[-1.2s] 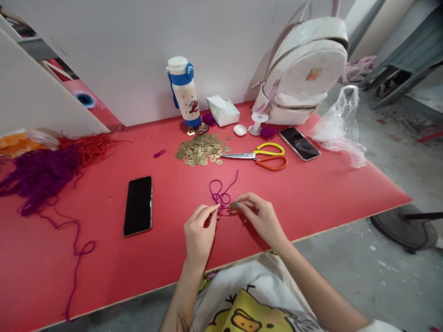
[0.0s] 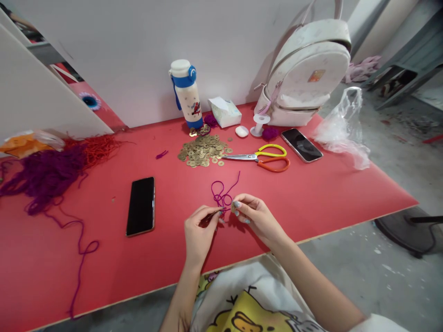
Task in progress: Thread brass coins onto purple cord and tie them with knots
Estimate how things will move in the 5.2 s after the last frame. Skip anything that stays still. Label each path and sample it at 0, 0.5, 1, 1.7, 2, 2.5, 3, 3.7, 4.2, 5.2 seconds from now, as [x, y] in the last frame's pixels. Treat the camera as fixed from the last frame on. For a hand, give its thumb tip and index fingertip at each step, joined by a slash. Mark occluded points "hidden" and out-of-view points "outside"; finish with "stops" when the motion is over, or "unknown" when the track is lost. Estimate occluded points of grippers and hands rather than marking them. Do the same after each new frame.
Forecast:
purple cord with strung brass coins: [221, 203] [221, 203] [220, 202] [219, 201] [218, 203] [214, 211] [216, 214] [215, 203] [209, 204] [209, 206]
single brass coin: [234, 206] [229, 207] [225, 209] [225, 205] [225, 203] [203, 222] [225, 218] [212, 209] [208, 206] [211, 206]
left hand: [220, 212]/[224, 210] [220, 212]/[224, 212] [223, 214]/[226, 212] [221, 213]/[223, 214] [215, 213]/[219, 207] [219, 215]/[216, 195] [221, 219]/[226, 209] [211, 211]/[212, 209] [207, 208]/[207, 207] [209, 208]/[206, 203]
right hand: [234, 203]/[233, 205] [232, 206]/[230, 208] [228, 203]/[227, 205] [226, 206]/[217, 206] [254, 180]/[245, 189] unknown

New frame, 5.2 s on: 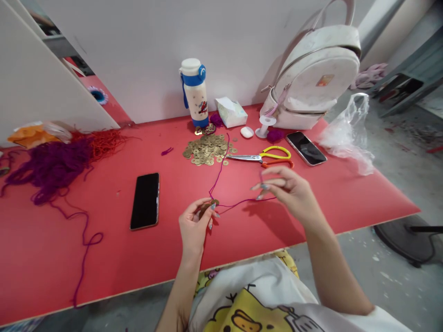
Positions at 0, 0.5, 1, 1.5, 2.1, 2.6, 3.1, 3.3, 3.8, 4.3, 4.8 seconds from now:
purple cord with strung brass coins: [214, 203] [217, 203] [220, 206] [221, 206] [220, 206] [224, 207] [225, 208] [225, 208] [226, 208] [238, 214] [237, 217]
left hand: [213, 206]/[210, 200] [218, 207]/[204, 188] [217, 207]/[205, 193] [217, 208]/[206, 193] [219, 209]/[208, 196] [218, 209]/[210, 197] [221, 209]/[216, 197] [223, 210]/[218, 199] [215, 212]/[212, 206] [233, 223]/[237, 224] [234, 223]/[228, 225]
right hand: [263, 185]/[262, 175] [230, 197]/[229, 199] [228, 203]/[226, 206] [227, 205]/[223, 207] [222, 211]/[219, 208] [262, 174]/[260, 178] [356, 154]/[353, 158] [258, 193]/[255, 170] [248, 198]/[254, 217] [244, 195]/[251, 216] [249, 184]/[255, 205]

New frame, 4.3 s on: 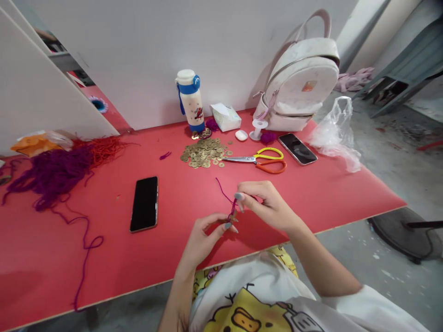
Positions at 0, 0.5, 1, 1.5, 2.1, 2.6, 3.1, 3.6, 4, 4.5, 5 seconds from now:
purple cord with strung brass coins: [232, 212] [231, 214] [232, 215] [237, 215] [236, 209] [231, 209] [227, 212] [223, 203] [222, 204] [224, 203] [225, 201]
left hand: [229, 222]/[233, 222] [229, 221]/[224, 223] [245, 223]/[246, 232] [228, 211]/[246, 213] [246, 220]/[245, 217] [242, 219]/[240, 213] [228, 218]/[231, 218] [202, 219]/[201, 212] [206, 210]/[208, 204] [215, 213]/[217, 212] [220, 210]/[224, 207]
right hand: [236, 193]/[244, 212] [241, 183]/[248, 203] [230, 189]/[240, 205] [239, 176]/[245, 195] [240, 174]/[245, 192] [240, 173]/[247, 190] [244, 176]/[254, 193] [251, 190]/[254, 199] [234, 203]/[233, 201] [233, 204]/[234, 206] [235, 203]/[232, 205]

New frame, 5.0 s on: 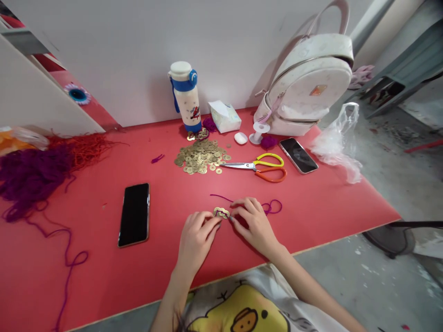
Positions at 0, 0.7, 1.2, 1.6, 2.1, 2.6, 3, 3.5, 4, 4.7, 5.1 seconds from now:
left hand: [218, 224]/[222, 220] [222, 226]/[230, 220] [228, 233]/[239, 231] [229, 232]/[231, 236] [225, 234]/[229, 217] [230, 242]/[234, 229] [212, 245]/[217, 251] [181, 251]/[187, 250] [208, 240]/[213, 242] [211, 230]/[211, 227] [217, 223]/[213, 219]
right hand: [234, 216]/[231, 217] [270, 226]/[266, 248] [257, 229]/[243, 242] [258, 239]/[249, 247] [240, 246]/[236, 246] [258, 221]/[254, 215] [247, 220]/[243, 223] [254, 213]/[248, 207] [225, 234]/[223, 239] [225, 225]/[218, 228] [227, 217]/[218, 218]

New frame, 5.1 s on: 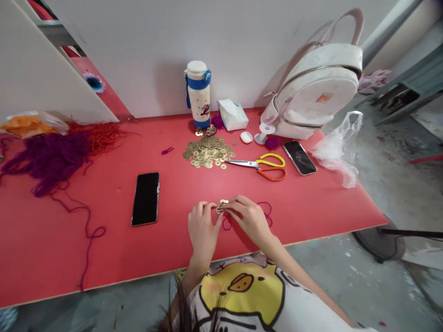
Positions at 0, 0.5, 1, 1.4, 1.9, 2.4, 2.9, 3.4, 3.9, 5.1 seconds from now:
purple cord with strung brass coins: [221, 207] [222, 208] [220, 211] [219, 211] [219, 211] [217, 218] [217, 220] [217, 219] [224, 212] [223, 208]
left hand: [219, 212]/[215, 208] [217, 215]/[215, 207] [218, 216]/[217, 212] [217, 217]/[217, 211] [217, 217]/[217, 208] [213, 222]/[214, 208] [213, 221]/[214, 217] [211, 219]/[212, 222] [206, 225]/[212, 216] [215, 220]/[225, 216]
right hand: [228, 207]/[221, 208] [226, 210]/[222, 211] [226, 211]/[221, 212] [224, 214]/[219, 214] [223, 213]/[219, 214] [220, 215]/[219, 215] [219, 217]/[218, 218] [219, 216]/[218, 216] [222, 227]/[217, 240] [247, 212]/[244, 204]

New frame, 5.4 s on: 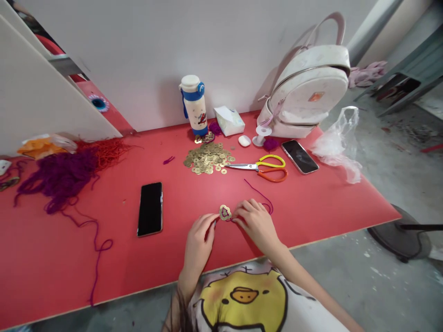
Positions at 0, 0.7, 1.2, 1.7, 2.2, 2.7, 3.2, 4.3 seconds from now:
purple cord with strung brass coins: [226, 213] [222, 195] [219, 190] [216, 186] [214, 195] [214, 197] [215, 199] [226, 201]
left hand: [211, 224]/[220, 216] [226, 198]/[224, 195] [214, 190]/[211, 199] [212, 190]/[210, 199] [214, 193]/[212, 202] [214, 193]/[212, 202] [215, 195]/[214, 203] [221, 207]/[225, 211]
right hand: [233, 218]/[233, 217] [225, 187]/[226, 190] [231, 185]/[234, 191] [261, 148]/[261, 148] [218, 194]/[216, 190] [216, 196]/[216, 196] [219, 201]/[215, 202] [239, 163]/[239, 176]

